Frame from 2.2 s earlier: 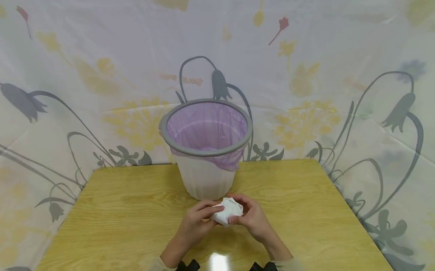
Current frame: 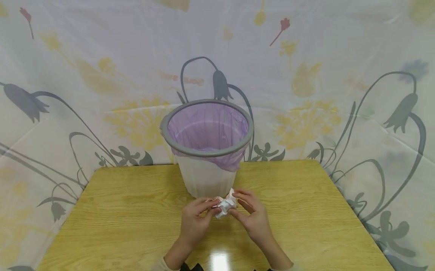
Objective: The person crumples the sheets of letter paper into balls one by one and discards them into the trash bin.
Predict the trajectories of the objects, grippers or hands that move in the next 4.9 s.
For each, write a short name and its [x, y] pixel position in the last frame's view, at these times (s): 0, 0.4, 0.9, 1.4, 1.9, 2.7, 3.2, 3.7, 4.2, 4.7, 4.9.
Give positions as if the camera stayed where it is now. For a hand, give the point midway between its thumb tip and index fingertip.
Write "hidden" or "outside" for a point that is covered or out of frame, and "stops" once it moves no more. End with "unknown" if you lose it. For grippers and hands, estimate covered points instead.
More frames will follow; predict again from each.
crumpled white letter paper: [226, 204] [225, 200] [229, 209] [227, 211] [222, 208] [222, 210] [225, 209] [226, 209] [223, 207] [227, 201] [232, 197]
left hand: [222, 204] [226, 203] [228, 211] [228, 206] [224, 204] [224, 207] [226, 208] [228, 205] [224, 201] [203, 181] [185, 164]
right hand: [232, 203] [230, 202] [227, 210] [228, 214] [227, 206] [223, 212] [225, 213] [227, 211] [226, 209] [233, 202] [237, 199]

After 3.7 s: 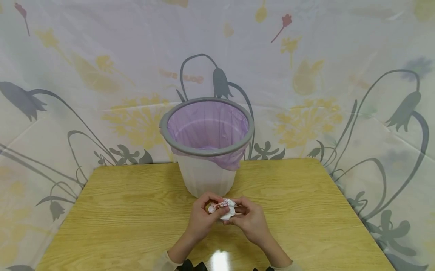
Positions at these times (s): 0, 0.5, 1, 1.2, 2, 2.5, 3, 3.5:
crumpled white letter paper: [226, 209] [223, 207] [227, 200] [232, 196] [256, 183] [272, 165] [278, 145] [269, 117]
left hand: [228, 204] [224, 200] [203, 181] [184, 163] [174, 134] stops
right hand: [227, 210] [226, 208] [233, 201] [237, 199] [260, 185] [276, 166] [284, 146] [276, 116]

